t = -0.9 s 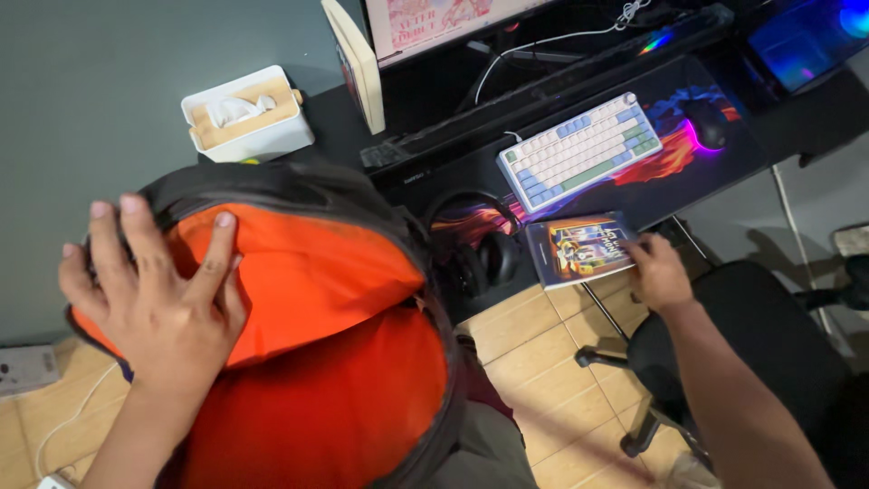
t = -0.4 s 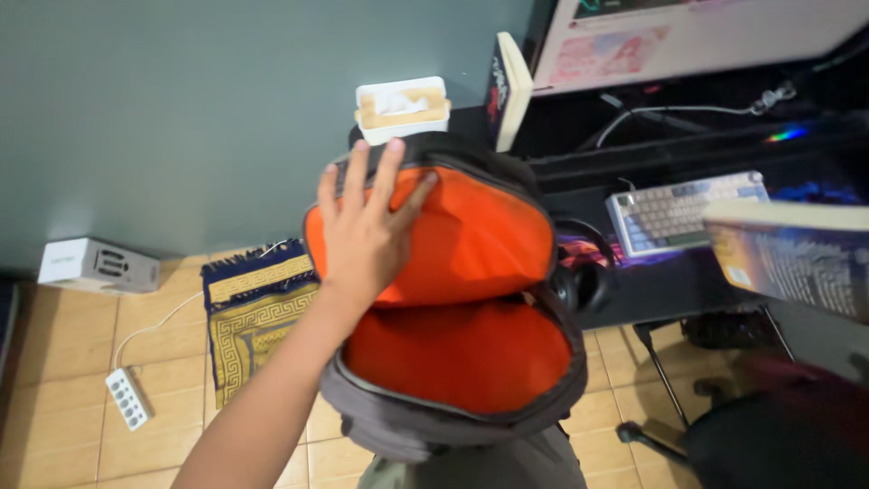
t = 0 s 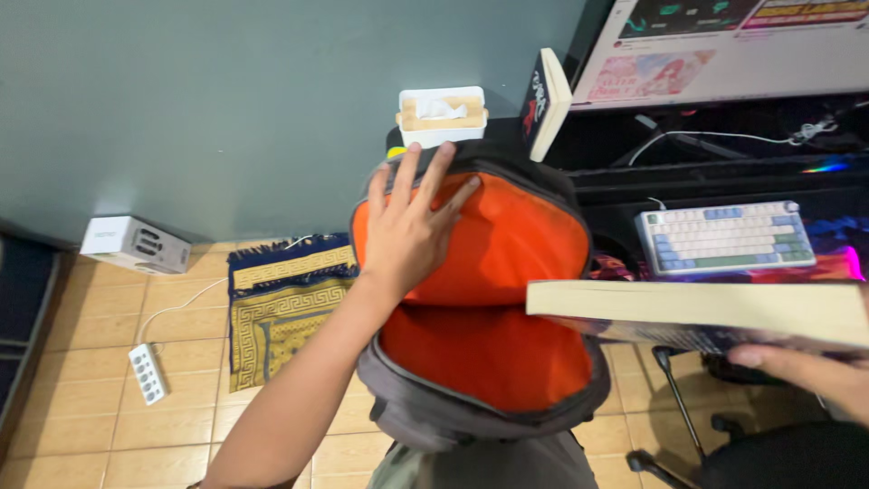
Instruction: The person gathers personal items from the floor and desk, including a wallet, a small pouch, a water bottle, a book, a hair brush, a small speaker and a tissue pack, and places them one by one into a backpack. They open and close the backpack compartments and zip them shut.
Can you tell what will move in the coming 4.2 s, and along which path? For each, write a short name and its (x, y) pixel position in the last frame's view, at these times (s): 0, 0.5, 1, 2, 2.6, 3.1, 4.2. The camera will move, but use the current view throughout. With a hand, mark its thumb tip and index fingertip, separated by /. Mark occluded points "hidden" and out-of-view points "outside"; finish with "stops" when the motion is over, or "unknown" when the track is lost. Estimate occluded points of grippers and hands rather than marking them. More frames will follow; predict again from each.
gray backpack with orange lining: (478, 302) (471, 317) (470, 318) (455, 300) (432, 301) (431, 288) (446, 343)
paperback with colorful illustrated cover: (699, 315) (465, 346) hidden hidden hidden hidden hidden
dark paperback with red figure and white title: (545, 105) (545, 105) (545, 105) (545, 105) (545, 105) (512, 133) (507, 228)
left hand: (452, 212)/(476, 179) (449, 219)/(446, 180) (437, 258)/(454, 234) (417, 379)/(410, 306) (404, 394)/(421, 353) (395, 368)/(412, 355) (457, 233)/(483, 194)
right hand: (731, 348)/(729, 314) (486, 374)/(453, 337) (444, 349)/(411, 322) (461, 432)/(423, 407) (518, 138)/(562, 116) (511, 147)/(523, 151) (622, 191)/(608, 122)

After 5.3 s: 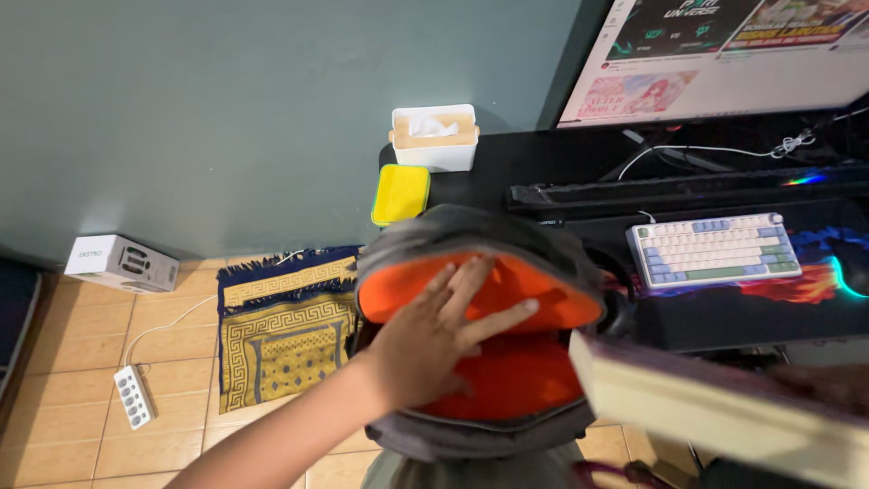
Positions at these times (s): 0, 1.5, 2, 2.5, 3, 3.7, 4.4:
gray backpack with orange lining: (482, 333) (502, 352) (508, 345) (507, 339) (479, 324) (470, 333) (445, 333)
dark paperback with red figure and white title: (720, 407) (481, 371) hidden hidden hidden hidden hidden
left hand: (478, 376)/(528, 290) (494, 295)/(512, 262) (520, 343)/(522, 311) (470, 364)/(488, 311) (565, 407)/(580, 354) (584, 433)/(577, 424) (585, 399)/(578, 384)
right hand: (821, 390)/(786, 333) (541, 389)/(493, 355) (525, 371)/(495, 337) (645, 372)/(627, 357) (590, 332)/(578, 326) (579, 330)/(572, 319) (604, 406)/(602, 391)

